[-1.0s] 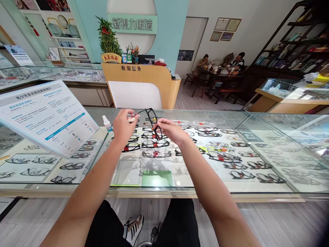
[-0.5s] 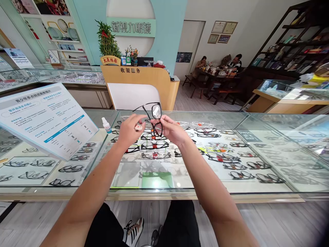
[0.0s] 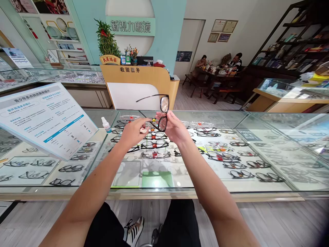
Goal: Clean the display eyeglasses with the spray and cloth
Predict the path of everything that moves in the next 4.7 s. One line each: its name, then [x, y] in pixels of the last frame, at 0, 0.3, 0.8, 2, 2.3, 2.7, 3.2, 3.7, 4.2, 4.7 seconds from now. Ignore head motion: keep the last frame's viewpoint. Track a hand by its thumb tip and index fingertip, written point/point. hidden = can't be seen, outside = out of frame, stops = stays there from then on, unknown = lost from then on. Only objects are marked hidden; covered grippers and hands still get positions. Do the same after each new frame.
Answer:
black-framed eyeglasses: [163, 113] [179, 106] [178, 108] [179, 109] [175, 110] [173, 111] [150, 125] [154, 122] [157, 120] [157, 120]
small white spray bottle: [106, 125] [106, 125] [106, 125] [105, 115] [120, 117] [121, 119] [134, 123] [137, 124] [131, 117] [103, 118]
beige cleaning cloth: [143, 130] [142, 127] [137, 136] [135, 140] stops
left hand: [147, 128]/[151, 121] [149, 127]/[148, 113] [141, 128]/[140, 123] [116, 114]/[107, 113] [113, 103]/[125, 118] [105, 102]/[125, 123] [137, 114]/[139, 123] [144, 119]/[142, 127] [137, 114]/[133, 121] [110, 117]/[107, 115]
right hand: [167, 113]/[167, 116] [179, 105]/[178, 108] [182, 105]/[180, 109] [182, 106]/[180, 109] [179, 107]/[177, 111] [175, 109]/[174, 113] [150, 125]/[154, 128] [155, 121]/[158, 125] [158, 119]/[161, 123] [158, 118]/[160, 123]

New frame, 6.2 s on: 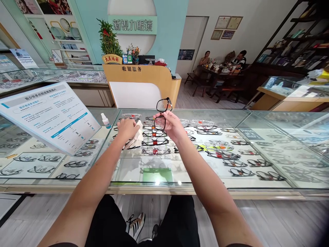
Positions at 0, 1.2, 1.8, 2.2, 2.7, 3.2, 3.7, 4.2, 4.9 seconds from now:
black-framed eyeglasses: [161, 114] [159, 115] [158, 117] [158, 117] [157, 116] stops
beige cleaning cloth: [136, 135] [148, 136] [151, 138] [152, 138] [152, 136] [152, 136] [149, 137] [152, 137] [150, 135]
left hand: [138, 127]/[135, 129] [151, 118]/[156, 125] [157, 125]/[157, 129] [160, 130]/[157, 131] [163, 132]/[159, 128] [162, 132]/[158, 128] [156, 121]/[153, 124] [155, 123]/[155, 127] [162, 131]/[157, 123]
right hand: [163, 113]/[165, 117] [160, 114]/[162, 118] [159, 115]/[159, 119] [159, 114]/[159, 119] [158, 115]/[159, 120] [158, 116]/[159, 121] [154, 118]/[156, 122] [158, 116]/[161, 120] [157, 116]/[160, 120]

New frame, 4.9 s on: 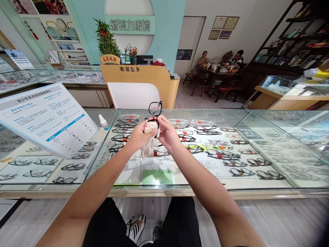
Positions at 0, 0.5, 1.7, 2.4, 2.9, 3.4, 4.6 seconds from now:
black-framed eyeglasses: [154, 117] [153, 118] [154, 118] [151, 120] [149, 125] stops
beige cleaning cloth: [149, 137] [147, 138] [149, 138] [142, 132] stops
left hand: [161, 132]/[156, 124] [154, 122]/[150, 123] [150, 119]/[152, 123] [140, 109]/[145, 116] [140, 110]/[141, 117] [145, 115]/[146, 120] [149, 121]/[145, 123]
right hand: [156, 117]/[159, 121] [153, 120]/[155, 123] [154, 118]/[156, 124] [154, 119]/[156, 124] [146, 125]/[149, 130] [149, 123]/[150, 128] [146, 127]/[146, 130]

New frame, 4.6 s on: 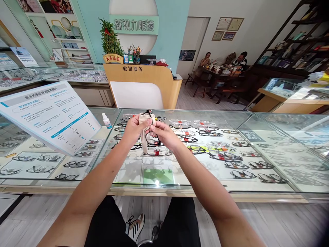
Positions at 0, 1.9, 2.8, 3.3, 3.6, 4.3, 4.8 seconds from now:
black-framed eyeglasses: [151, 126] [152, 126] [160, 128] [160, 123] [147, 106] [171, 66] [166, 69]
beige cleaning cloth: [145, 129] [145, 128] [143, 126] [140, 124] [124, 115] [130, 88] [127, 86]
left hand: [153, 120]/[148, 122] [144, 111]/[145, 118] [160, 134]/[153, 112] [157, 127]/[145, 108] [144, 110]/[123, 92] [161, 89]/[130, 48] [157, 83]/[133, 55]
right hand: [149, 127]/[149, 129] [151, 123]/[154, 129] [161, 124]/[166, 130] [167, 117]/[167, 115] [159, 119]/[169, 98] [191, 85]/[206, 44] [185, 83]/[196, 51]

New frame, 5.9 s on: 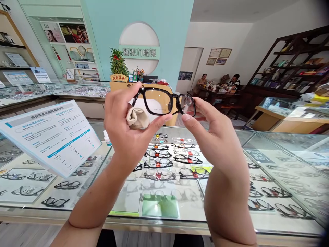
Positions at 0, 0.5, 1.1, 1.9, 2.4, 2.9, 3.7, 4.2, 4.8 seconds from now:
black-framed eyeglasses: [170, 102] [171, 103] [171, 103] [170, 104] [170, 94] [171, 95] [166, 98] [166, 93] [163, 97]
beige cleaning cloth: [138, 119] [138, 120] [137, 119] [138, 120] [135, 114] [132, 110] [134, 113] stops
right hand: [183, 115]/[179, 104] [183, 114]/[181, 107] [182, 113]/[181, 108] [181, 114]/[180, 106] [181, 111]/[197, 81] [181, 110]/[197, 82] [179, 112]/[185, 91] [180, 110]/[196, 76] [204, 102]/[202, 73]

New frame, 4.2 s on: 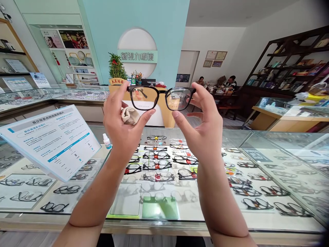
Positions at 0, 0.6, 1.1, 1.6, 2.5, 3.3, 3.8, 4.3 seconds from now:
black-framed eyeglasses: [161, 97] [159, 101] [162, 104] [163, 104] [167, 104] [161, 109] [168, 126] [194, 111]
beige cleaning cloth: [130, 116] [129, 116] [133, 121] [133, 119] [138, 120] [134, 123] [142, 126] [127, 125]
left hand: [155, 112]/[128, 83] [155, 113]/[128, 82] [158, 115]/[125, 84] [156, 117]/[126, 84] [160, 122]/[136, 85] [161, 121]/[136, 89] [169, 134]/[159, 95] [147, 134]/[147, 114]
right hand: [175, 113]/[188, 81] [195, 105]/[193, 79] [199, 99]/[187, 88] [202, 97]/[186, 93] [207, 98]/[189, 93] [189, 104]/[182, 103] [172, 122]/[169, 131] [197, 112]/[193, 117]

